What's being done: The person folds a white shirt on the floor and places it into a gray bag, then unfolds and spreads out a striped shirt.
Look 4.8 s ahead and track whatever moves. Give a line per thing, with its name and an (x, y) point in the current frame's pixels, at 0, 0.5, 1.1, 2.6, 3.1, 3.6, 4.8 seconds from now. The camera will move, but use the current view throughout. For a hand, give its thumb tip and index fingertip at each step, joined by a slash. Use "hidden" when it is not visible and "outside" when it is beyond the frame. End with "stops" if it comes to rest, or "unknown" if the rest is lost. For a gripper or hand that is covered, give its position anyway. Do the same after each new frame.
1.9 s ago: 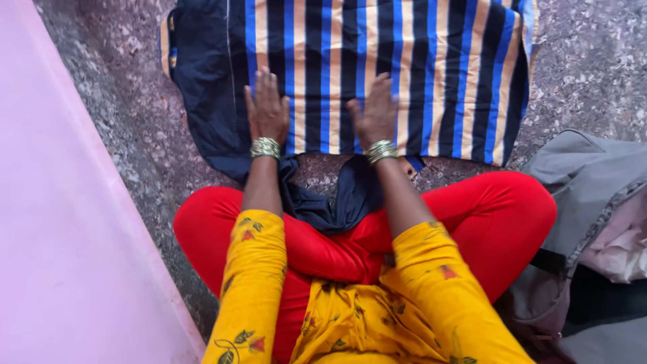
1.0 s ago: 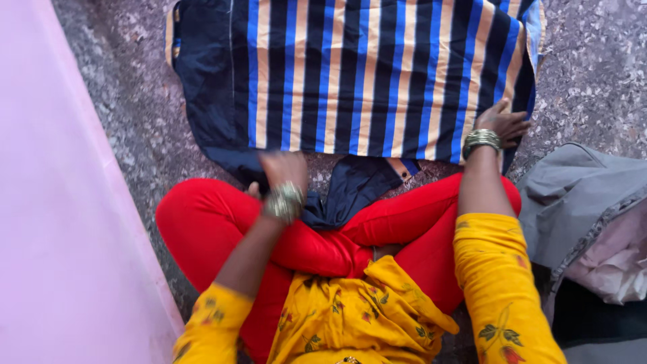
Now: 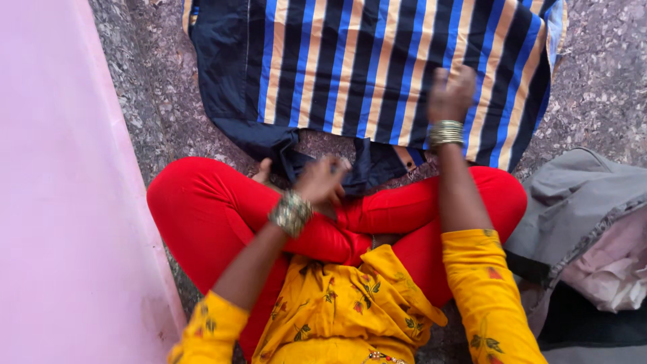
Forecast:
navy shirt with blue and peach stripes: (374, 66) (369, 39) (369, 39) (359, 25) (365, 21) (364, 48) (355, 14)
left hand: (344, 163)/(334, 155) (309, 59)/(306, 28) (304, 52)/(295, 14) (310, 71)/(297, 41) (314, 63)/(301, 31) (312, 64)/(300, 32) (314, 70)/(301, 45)
right hand: (444, 68)/(457, 67) (314, 60)/(323, 27) (463, 57)/(491, 35) outside outside outside outside

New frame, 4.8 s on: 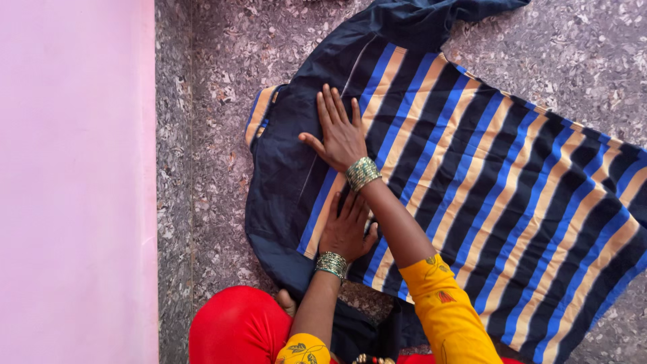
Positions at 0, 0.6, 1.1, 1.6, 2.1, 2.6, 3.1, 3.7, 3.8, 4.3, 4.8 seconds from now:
right hand: (300, 135)/(322, 92) (317, 88)/(343, 51) (346, 33)/(349, 21) (327, 108)/(349, 75) (456, 124)/(489, 92) (595, 165)/(639, 148) (629, 173)/outside (377, 203)/(406, 170) (414, 203)/(447, 173) (623, 252)/outside (475, 259)/(487, 241)

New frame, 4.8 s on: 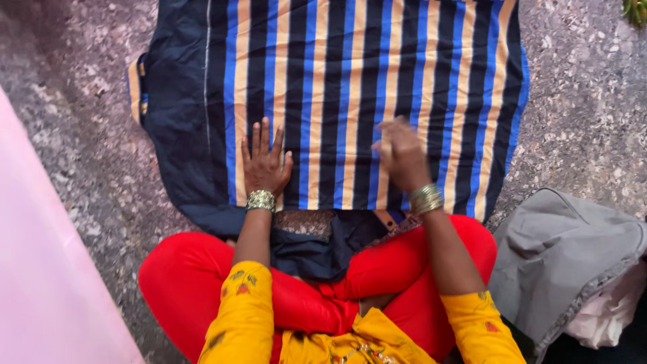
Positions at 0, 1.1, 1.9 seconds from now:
navy shirt with blue and peach stripes: (329, 106) (330, 135) (331, 137)
left hand: (289, 153)/(281, 124) (180, 159)/(172, 151) (178, 181)/(185, 169)
right hand: (376, 145)/(381, 126) (371, 219)/(371, 205) (361, 240)/(333, 222)

